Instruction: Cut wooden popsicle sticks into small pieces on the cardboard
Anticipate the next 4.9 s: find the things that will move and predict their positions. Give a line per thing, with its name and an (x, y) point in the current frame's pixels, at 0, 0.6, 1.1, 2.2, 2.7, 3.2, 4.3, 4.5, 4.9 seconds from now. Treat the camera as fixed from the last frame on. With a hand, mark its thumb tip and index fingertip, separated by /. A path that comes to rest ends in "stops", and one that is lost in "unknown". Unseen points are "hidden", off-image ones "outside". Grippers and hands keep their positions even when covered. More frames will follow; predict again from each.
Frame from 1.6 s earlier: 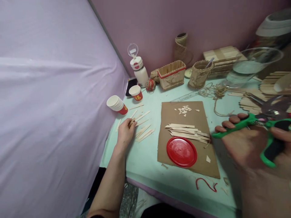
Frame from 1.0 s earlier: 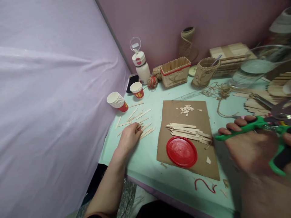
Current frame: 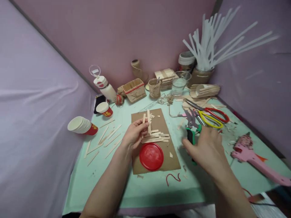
green-handled pruning shears: (193, 130) (190, 135) stops
trimmed wooden popsicle stick: (144, 121) (148, 125) (145, 131) (151, 137) (147, 133) (146, 131) (153, 133) (156, 141) (156, 141)
trimmed wooden popsicle stick: (149, 121) (153, 128) (162, 124) (155, 151) (153, 153) (155, 151) (154, 129) (155, 138) (156, 136)
left hand: (152, 124)/(148, 123) (156, 129)/(153, 127) (148, 124)/(150, 124) (153, 131)/(156, 132) (148, 127)/(152, 125) (146, 126)/(150, 124) (159, 133)/(160, 137) (158, 132)/(163, 136) (158, 134)/(166, 138)
right hand: (186, 137)/(194, 131) (155, 125)/(153, 125) (164, 120)/(162, 124) (157, 132)/(152, 133) (164, 137)/(164, 140) (159, 134)/(161, 140) (157, 125)/(158, 124) (155, 127)/(156, 128) (158, 127)/(156, 126)

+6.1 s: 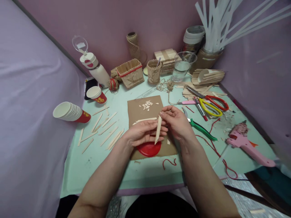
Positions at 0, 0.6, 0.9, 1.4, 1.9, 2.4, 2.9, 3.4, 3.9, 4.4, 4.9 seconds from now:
trimmed wooden popsicle stick: (158, 129) (157, 132) (151, 122) (148, 117) (148, 116) (148, 116) (143, 113) stops
trimmed wooden popsicle stick: (159, 128) (157, 133) (151, 123) (148, 118) (149, 116) (148, 116) (144, 114) stops
left hand: (159, 125)/(165, 124) (158, 127)/(163, 126) (149, 119)/(154, 116) (146, 116)/(150, 113) (148, 117)/(152, 113) (147, 117)/(152, 111) (141, 114)/(144, 105) stops
right hand: (159, 113)/(164, 111) (155, 115)/(158, 113) (160, 113)/(158, 107) (152, 124)/(145, 125) (151, 124)/(144, 125) (153, 123)/(146, 121) (151, 121)/(146, 113) (150, 122)/(147, 116) (150, 121)/(149, 116) (149, 121)/(151, 117) (150, 122)/(150, 119)

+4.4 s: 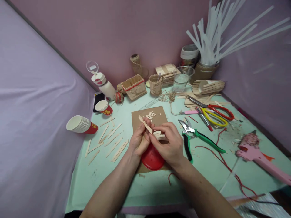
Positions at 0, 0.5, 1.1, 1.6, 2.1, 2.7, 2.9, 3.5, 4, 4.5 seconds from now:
left hand: (143, 124)/(145, 116) (143, 125)/(146, 117) (144, 126)/(146, 119) (145, 126)/(146, 119) (145, 125)/(147, 118) (144, 124)/(145, 118) (143, 122)/(142, 119) (148, 124)/(145, 121) (144, 122)/(146, 118) (139, 120)/(140, 119)
right hand: (152, 133)/(154, 129) (153, 133)/(152, 131) (154, 133)/(153, 131) (154, 133)/(153, 131) (153, 134)/(153, 130) (153, 135)/(153, 129) (158, 129)/(157, 130) (153, 129)/(155, 135) (152, 130)/(153, 136) (151, 136)/(150, 138)

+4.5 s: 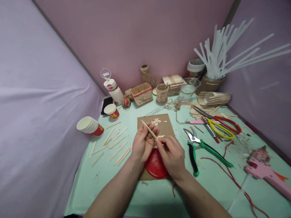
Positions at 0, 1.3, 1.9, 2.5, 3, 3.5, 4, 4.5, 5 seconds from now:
green-handled pruning shears: (198, 145) (196, 145) (193, 158) (194, 163) (194, 163) (196, 167) (216, 197) (239, 188) (229, 184)
trimmed wooden popsicle stick: (150, 130) (151, 133) (171, 146) hidden hidden hidden hidden (198, 164) (188, 163)
trimmed wooden popsicle stick: (150, 130) (151, 134) (172, 146) hidden hidden hidden hidden (198, 164) (188, 163)
left hand: (147, 125)/(148, 125) (149, 127)/(150, 125) (171, 147)/(179, 149) (169, 151)/(181, 150) (169, 151)/(181, 151) (175, 154)/(185, 161) (202, 176)/(197, 184) (199, 166)/(201, 170) (183, 159)/(194, 164)
right hand: (157, 141)/(157, 143) (191, 152)/(204, 141) (200, 175)/(196, 147) (203, 179)/(194, 152) (202, 178)/(194, 153) (205, 184)/(194, 157) outside/(217, 200) (242, 210)/(224, 176) (223, 199)/(215, 167)

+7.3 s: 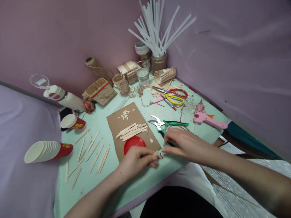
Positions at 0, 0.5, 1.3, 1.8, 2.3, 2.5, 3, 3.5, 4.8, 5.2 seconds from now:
green-handled pruning shears: (164, 126) (163, 127) (161, 153) (162, 154) (162, 155) (162, 156) (164, 156) (165, 158) (188, 161) (159, 111)
trimmed wooden popsicle stick: (156, 154) (141, 141) (143, 146) hidden hidden hidden hidden hidden (162, 151) (126, 132)
trimmed wooden popsicle stick: (157, 154) (142, 141) (144, 146) hidden hidden hidden hidden hidden (162, 151) (126, 132)
left hand: (159, 157)/(161, 162) (144, 142)/(146, 144) (148, 147)/(152, 152) (147, 150)/(153, 152) (147, 150)/(153, 152) (148, 150)/(154, 151) (149, 150)/(155, 153) (151, 151)/(156, 156) (164, 152)/(166, 155) (127, 135)/(130, 133)
right hand: (164, 151)/(169, 145) (168, 139)/(170, 119) (177, 172)/(161, 147) (178, 174)/(162, 146) (178, 177)/(162, 147) (178, 177)/(162, 148) (183, 177)/(163, 148) (185, 179)/(163, 152) (194, 184)/(182, 168) (154, 129)/(151, 113)

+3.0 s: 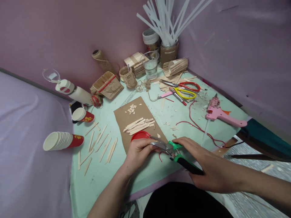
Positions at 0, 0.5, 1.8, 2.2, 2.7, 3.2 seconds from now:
green-handled pruning shears: (173, 152) (175, 154) (200, 159) (170, 105) (156, 98) (156, 97)
trimmed wooden popsicle stick: hidden hidden (170, 146) (133, 126) (131, 124) (132, 123)
trimmed wooden popsicle stick: hidden hidden (170, 146) (133, 126) (132, 124) (133, 123)
left hand: (157, 144)/(163, 148) (159, 146)/(164, 151) (172, 148)/(175, 150) (134, 129)/(138, 127) (132, 124)/(134, 125) (133, 123)/(134, 125)
right hand: (192, 174)/(171, 144) (194, 176)/(172, 148) (204, 181)/(192, 165) (163, 123)/(161, 107) (152, 108)/(152, 98) (152, 109)/(152, 98)

